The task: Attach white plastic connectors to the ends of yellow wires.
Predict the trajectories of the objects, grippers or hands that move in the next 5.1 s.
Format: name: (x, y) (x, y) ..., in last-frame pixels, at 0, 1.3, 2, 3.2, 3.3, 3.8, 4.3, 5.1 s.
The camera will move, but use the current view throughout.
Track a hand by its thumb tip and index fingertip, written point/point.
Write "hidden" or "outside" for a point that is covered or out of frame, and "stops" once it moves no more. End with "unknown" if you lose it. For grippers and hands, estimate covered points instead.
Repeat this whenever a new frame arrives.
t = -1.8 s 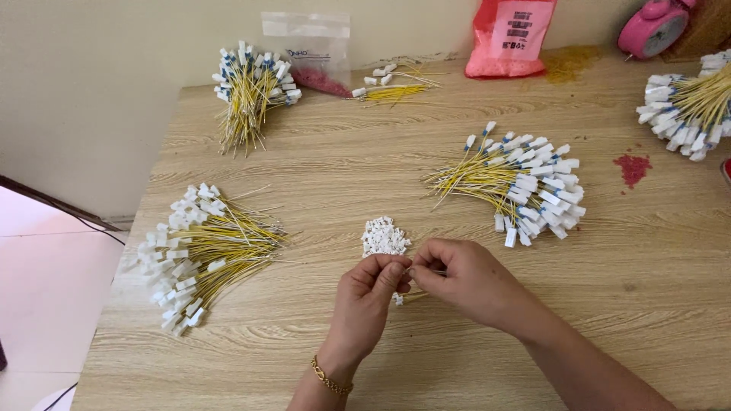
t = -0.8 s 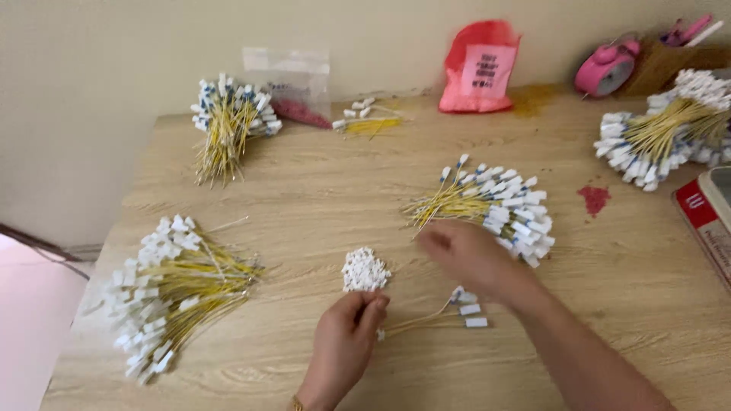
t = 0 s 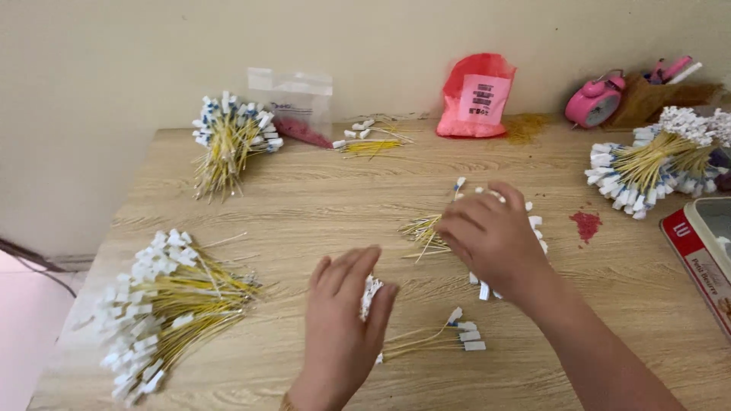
yellow wire with white plug: (440, 232) (402, 326) (403, 321) (416, 321) (413, 323) (413, 328) stops
small white connector: hidden hidden hidden (380, 310) (382, 318) (382, 325) stops
left hand: (390, 286)/(376, 252) (371, 327)/(380, 319) (374, 321)/(378, 320) (373, 315)/(377, 308) (371, 321)/(377, 313) (371, 327)/(379, 317) stops
right hand: (443, 236)/(443, 227) (405, 332)/(406, 329) (398, 325)/(398, 320) (407, 321)/(408, 327) (402, 325)/(405, 329) (399, 334)/(404, 334) stops

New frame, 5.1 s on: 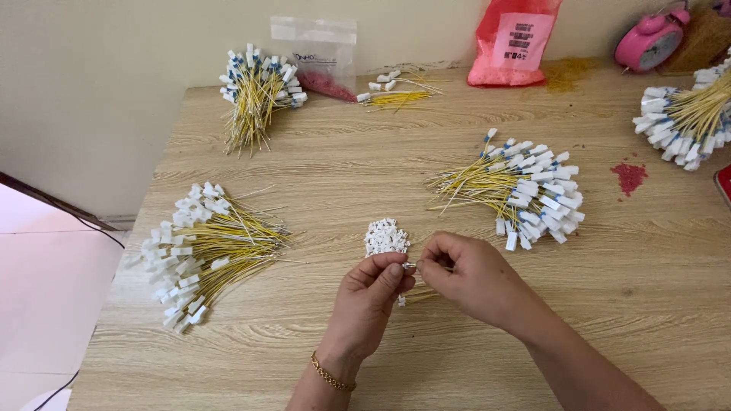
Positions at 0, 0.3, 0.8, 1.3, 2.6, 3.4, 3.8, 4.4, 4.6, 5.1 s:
right hand: (421, 267)/(425, 270) (420, 270)/(427, 269) (421, 267)/(421, 272) (422, 264)/(426, 270) (428, 269)/(435, 277) (424, 275)/(429, 282) (416, 275)/(420, 281) (416, 270)/(416, 276) (413, 272)/(415, 279) (415, 277)/(411, 280)

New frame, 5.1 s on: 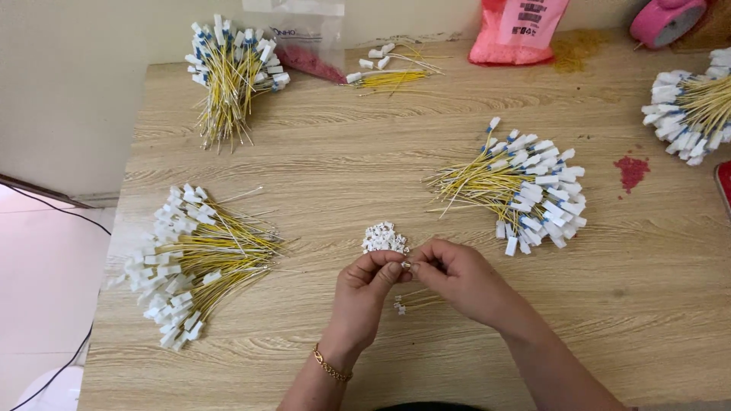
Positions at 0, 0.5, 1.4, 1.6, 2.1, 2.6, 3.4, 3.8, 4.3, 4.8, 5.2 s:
yellow wire with white plug: (425, 266) (428, 261) (421, 291) stops
yellow wire with white plug: hidden hidden hidden (479, 146) (473, 135) (460, 224) (415, 238) (421, 257) (438, 253) (416, 251) (416, 255)
small white connector: (405, 265) (408, 261) hidden hidden hidden (374, 306) (374, 306) (374, 306) (374, 306) hidden hidden
left hand: (397, 266)/(403, 260) (400, 266)/(405, 260) (372, 311)/(379, 297) (369, 301)/(375, 287) (420, 234)/(406, 188) (396, 240)/(396, 242) (355, 241)/(356, 239) (421, 259)/(413, 230) (374, 265)/(375, 271) (390, 260)/(396, 256) (390, 261)/(394, 254)
right hand: (415, 269)/(411, 271) (423, 264)/(417, 266) (497, 114)/(490, 107) (491, 137)/(476, 127) (513, 157)/(523, 143) (499, 228)/(507, 198) (443, 251)/(436, 230) (435, 267)/(431, 242) (481, 252)/(478, 233) (406, 257)/(406, 250) (409, 261)/(409, 260)

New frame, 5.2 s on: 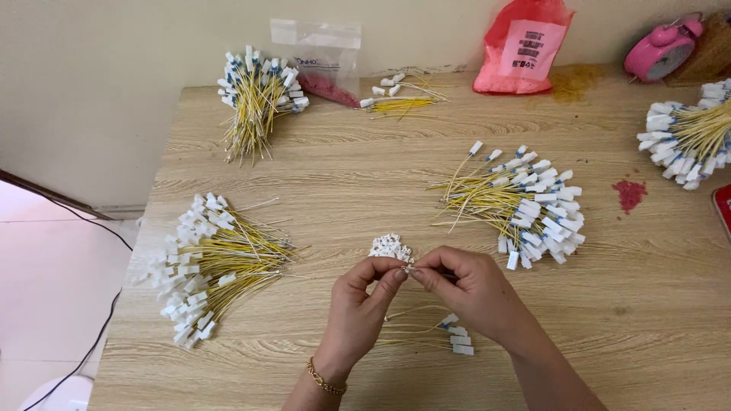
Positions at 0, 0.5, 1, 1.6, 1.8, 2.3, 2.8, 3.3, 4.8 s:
yellow wire with white plug: (425, 269) (427, 269) (462, 262) (443, 269) (433, 276) (432, 279) (431, 283) (435, 285) (424, 285)
small white connector: hidden hidden hidden (407, 268) (408, 275) (409, 278) (411, 284) (411, 283) (407, 289)
left hand: (401, 274)/(404, 268) (398, 271)/(399, 265) (416, 260)/(411, 259) (401, 273)/(409, 261) (403, 279)/(407, 267) (402, 283)/(410, 271) (402, 287)/(408, 277) (402, 286)/(409, 279) (400, 290)/(406, 285)
right hand: (418, 275)/(419, 274) (424, 274)/(422, 272) (453, 264)/(451, 264) (433, 271)/(432, 274) (425, 279)/(426, 281) (423, 281)/(426, 285) (423, 286)/(424, 288) (418, 288)/(422, 288) (414, 291)/(410, 292)

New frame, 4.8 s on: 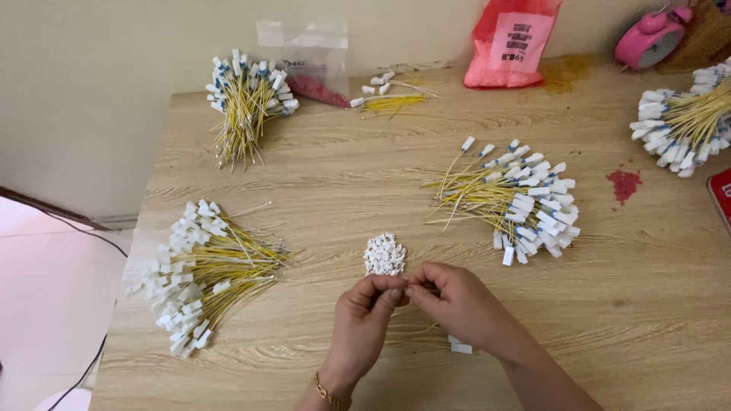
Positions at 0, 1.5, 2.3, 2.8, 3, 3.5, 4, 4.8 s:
yellow wire with white plug: (450, 167) (442, 202) (423, 274) (422, 277) (423, 280) (422, 281) (437, 280) (455, 265)
left hand: (396, 291)/(403, 286) (417, 242)/(411, 213) (406, 277)/(407, 277) (401, 283)/(409, 277) (401, 284)/(406, 280) (403, 282)/(411, 281) (407, 285)/(410, 284) (410, 245)/(404, 243)
right hand: (410, 291)/(407, 292) (460, 211)/(453, 195) (423, 278)/(422, 268) (421, 281)/(422, 284) (421, 284)/(422, 285) (418, 285)/(418, 284) (430, 284)/(428, 284) (447, 269)/(446, 270)

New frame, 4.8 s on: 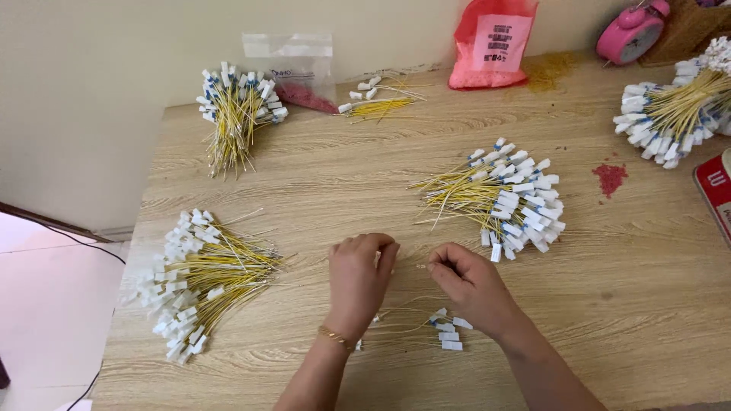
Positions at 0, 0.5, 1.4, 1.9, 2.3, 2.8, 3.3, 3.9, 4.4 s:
yellow wire with white plug: (439, 266) (415, 280) (411, 288) (419, 305) (419, 305) hidden hidden hidden hidden
yellow wire with white plug: hidden hidden hidden hidden (490, 210) (465, 219) (449, 268) (433, 273) (414, 281)
left hand: (394, 247)/(390, 246) (380, 279)/(388, 273) (388, 288)/(389, 276) (381, 299)/(381, 292) (382, 306)/(381, 298) (409, 282)/(397, 252) (411, 279)/(412, 278) (401, 287)/(403, 285) (399, 288)/(401, 286)
right hand: (432, 269)/(431, 271) (411, 281)/(413, 286) (404, 289)/(412, 287) (421, 270)/(424, 266) (499, 214)/(503, 205) (494, 227)/(502, 218) (481, 263)/(488, 261) (473, 275)/(476, 273) (411, 288)/(409, 277)

